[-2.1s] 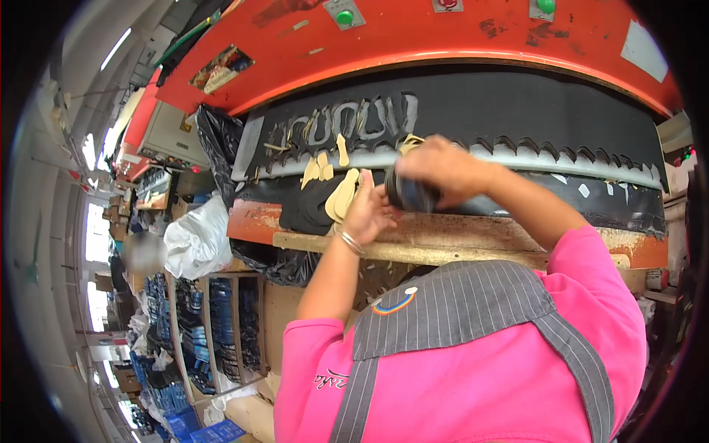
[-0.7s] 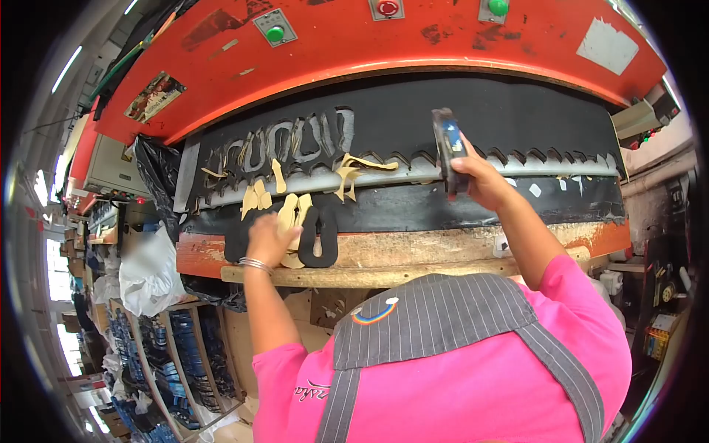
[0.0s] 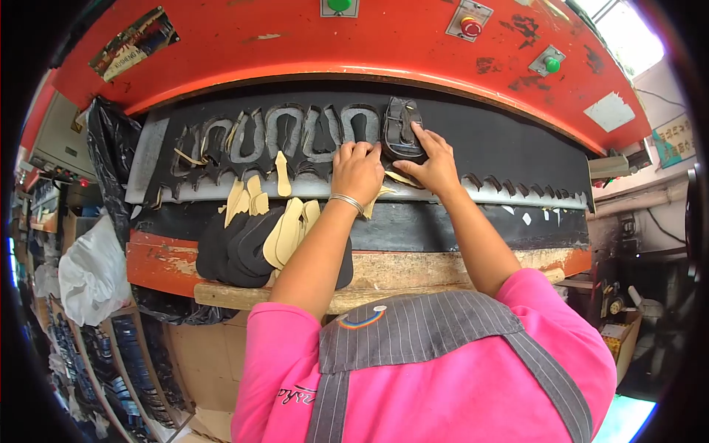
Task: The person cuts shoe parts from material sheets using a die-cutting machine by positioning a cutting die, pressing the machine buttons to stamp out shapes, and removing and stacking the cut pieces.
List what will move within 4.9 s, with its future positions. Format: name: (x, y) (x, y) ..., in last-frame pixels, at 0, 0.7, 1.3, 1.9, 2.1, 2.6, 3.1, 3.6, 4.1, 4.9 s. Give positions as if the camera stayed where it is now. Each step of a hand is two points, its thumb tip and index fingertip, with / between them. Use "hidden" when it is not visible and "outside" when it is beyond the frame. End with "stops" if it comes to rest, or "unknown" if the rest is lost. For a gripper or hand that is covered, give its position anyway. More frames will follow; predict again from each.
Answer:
metal cutting die: (402, 130) (410, 134) hidden hidden hidden (414, 229) (411, 226) (491, 344) (506, 342) (524, 339)
sliding press table with wooden handle: (371, 253) (374, 239) (421, 289) (387, 221) (384, 215) (371, 277) stops
layered black material sheet: (377, 138) (375, 141) hidden hidden hidden (407, 178) stops
stack of black U-shaped pieces: hidden hidden hidden hidden hidden hidden hidden (393, 191) (382, 175) (468, 301)
left hand: (376, 164)/(378, 145) (376, 155)/(376, 138) (368, 167)/(349, 176) (393, 293)/(388, 290) (394, 291)/(385, 289) (382, 223)/(383, 207) (359, 207)/(376, 179) (399, 204)/(376, 193) (413, 227)/(402, 218) (516, 349)/(514, 329)
right hand: (397, 167)/(417, 124) (409, 161)/(433, 126) (617, 182)/(640, 187) (406, 307)/(412, 292) (406, 309)/(413, 296) (413, 263)/(442, 216) (411, 232)/(424, 185) (511, 331)/(501, 319) (517, 327)/(499, 313) (531, 329)/(521, 302)

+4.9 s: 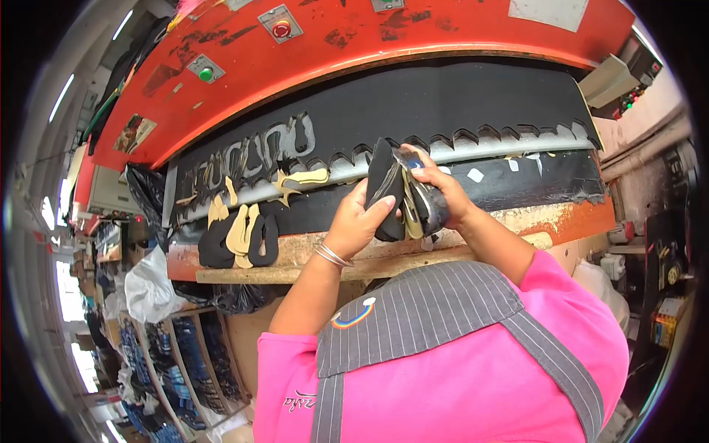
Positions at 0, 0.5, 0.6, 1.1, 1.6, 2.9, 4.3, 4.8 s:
metal cutting die: (423, 194) (415, 200) (415, 176) (318, 119) (321, 126) hidden (301, 162) (311, 180)
stack of black U-shaped pieces: (384, 190) (381, 209) (346, 214) (271, 317) stops
left hand: (394, 199)/(393, 179) (357, 224)/(355, 196) (311, 227)/(312, 205) (252, 172)/(247, 165) (310, 156)/(310, 143) (218, 111)/(218, 126) (292, 165)/(297, 163) (309, 180)/(316, 164)
right hand: (416, 172)/(400, 150) (417, 178)/(387, 155) (424, 150)/(395, 130) (335, 129)/(299, 133) (339, 160)/(327, 105) (363, 9)/outside (303, 181)/(323, 151) (305, 184)/(320, 153)

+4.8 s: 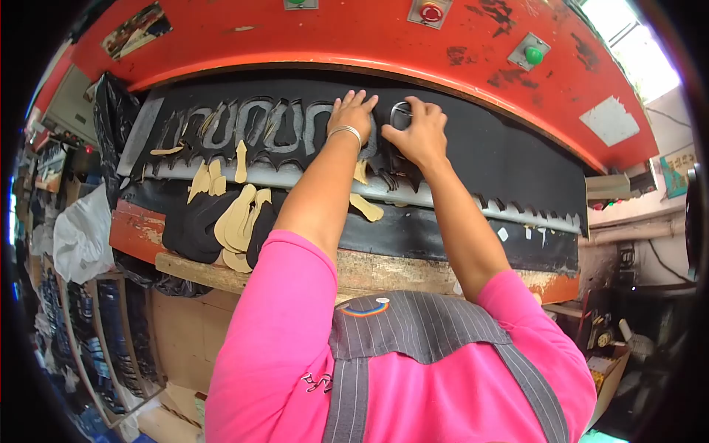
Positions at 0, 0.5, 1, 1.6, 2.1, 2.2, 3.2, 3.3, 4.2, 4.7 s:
metal cutting die: (403, 131) (430, 144) (512, 291) (520, 290) (510, 288) (510, 288) (498, 277) (495, 276) (475, 254) (492, 248)
stack of tan and black U-shaped pieces: hidden (394, 141) (409, 143) (394, 134) (397, 134) (396, 129) (292, 227) (285, 221) stops
stack of black U-shaped pieces: hidden (407, 164) (493, 283) (498, 277) (487, 276) (487, 275) (478, 270) (473, 268) (453, 248) (385, 243)
left hand: (365, 112)/(375, 96) (364, 111)/(372, 97) (397, 115)/(373, 101) (392, 115)/(354, 97) (401, 122)/(382, 89) (400, 119)/(383, 86) (270, 254)/(279, 220) (294, 259)/(286, 220) (479, 265)/(462, 234) (384, 254)/(389, 236)
right hand: (389, 130)/(411, 102) (413, 153)/(451, 124) (516, 289)/(522, 253) (525, 290)/(528, 256) (513, 290)/(518, 253) (512, 289)/(517, 252) (502, 273)/(501, 236) (492, 280)/(502, 229) (484, 264)/(476, 225) (515, 234)/(476, 228)

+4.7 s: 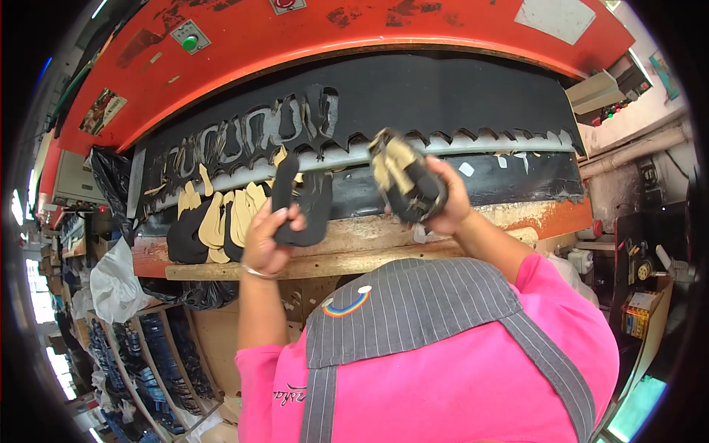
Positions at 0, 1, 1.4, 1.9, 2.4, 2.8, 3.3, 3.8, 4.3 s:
metal cutting die: (410, 179) (354, 101) (355, 100) hidden hidden hidden (351, 104) (362, 100) (465, 181)
sliding press table with wooden handle: (360, 221) (360, 221) (334, 222) (325, 236) (339, 210) (348, 192) (364, 230) stops
stack of black U-shaped pieces: (301, 205) (257, 224) stops
stack of black U-shaped pieces: hidden hidden hidden hidden hidden hidden hidden (371, 120) (448, 183)
left hand: (282, 211)/(290, 196) (338, 140)/(338, 121) (338, 139)/(338, 121) (166, 125)/(169, 136) (337, 263)/(338, 257) (342, 261)/(339, 259) (320, 132)/(322, 124) (325, 102)/(336, 85) (349, 99)/(337, 89)
right hand: (431, 156)/(386, 164) (356, 138)/(365, 99) (355, 140)/(368, 97) (476, 0)/outside (357, 281)/(354, 252) (364, 275)/(363, 260) (351, 124)/(379, 93) (349, 91)/(362, 70) (476, 167)/(469, 140)

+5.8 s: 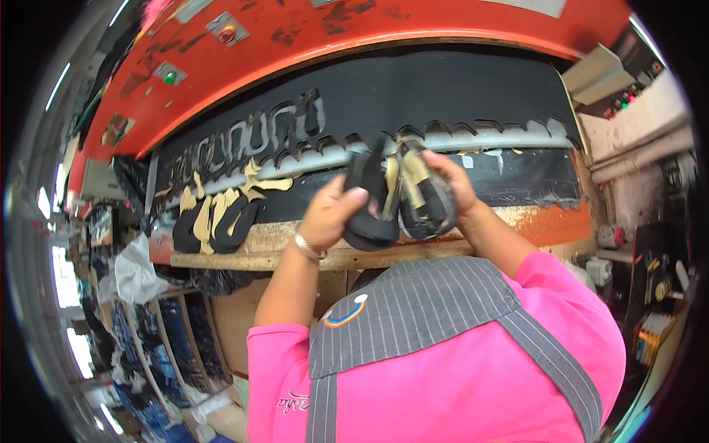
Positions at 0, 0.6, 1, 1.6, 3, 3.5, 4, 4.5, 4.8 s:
metal cutting die: (424, 190) (345, 88) (338, 103) (344, 105) hidden (338, 181) (347, 203) (353, 210) (353, 247)
sliding press table with wooden handle: (366, 224) (366, 224) (366, 224) (366, 224) (349, 172) (354, 197) (361, 250) stops
layered black material sheet: (343, 105) (343, 105) (343, 105) (343, 105) hidden (336, 117) (348, 122) stops
stack of black U-shaped pieces: (371, 199) (301, 266) (269, 297) stops
left hand: (363, 192)/(372, 182) (292, 138)/(285, 124) (331, 141)/(330, 123) (329, 139)/(325, 120) (346, 261)/(345, 256) (355, 287)/(351, 282) (314, 197)/(318, 176) stops
right hand: (424, 151)/(398, 155) (355, 107)/(307, 109) (356, 129)/(331, 89) (342, 142)/(343, 100) (365, 279)/(360, 256) (374, 301)/(369, 285) (323, 215)/(339, 167) (332, 217)/(342, 182) (339, 260)/(351, 242)

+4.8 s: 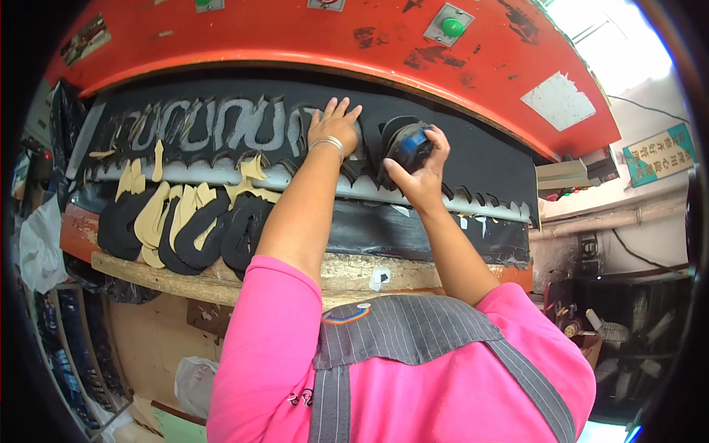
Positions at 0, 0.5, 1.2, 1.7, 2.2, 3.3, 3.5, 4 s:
metal cutting die: (410, 150) (427, 239) (496, 275) (490, 275) (485, 273) stops
stack of black U-shaped pieces: hidden (375, 141) (370, 139) (378, 139) (402, 131) (392, 130) (385, 135) (418, 134)
left hand: (349, 123)/(357, 106) (350, 123)/(357, 107) (382, 115)/(364, 125) (393, 124)/(363, 99) (401, 121)/(397, 113) (371, 113)/(368, 110) (385, 116)/(370, 103) (409, 136)/(404, 123)
right hand: (388, 164)/(426, 132) (428, 235)/(437, 197) (504, 262)/(480, 254) (501, 263)/(486, 243) (496, 263)/(487, 241) stops

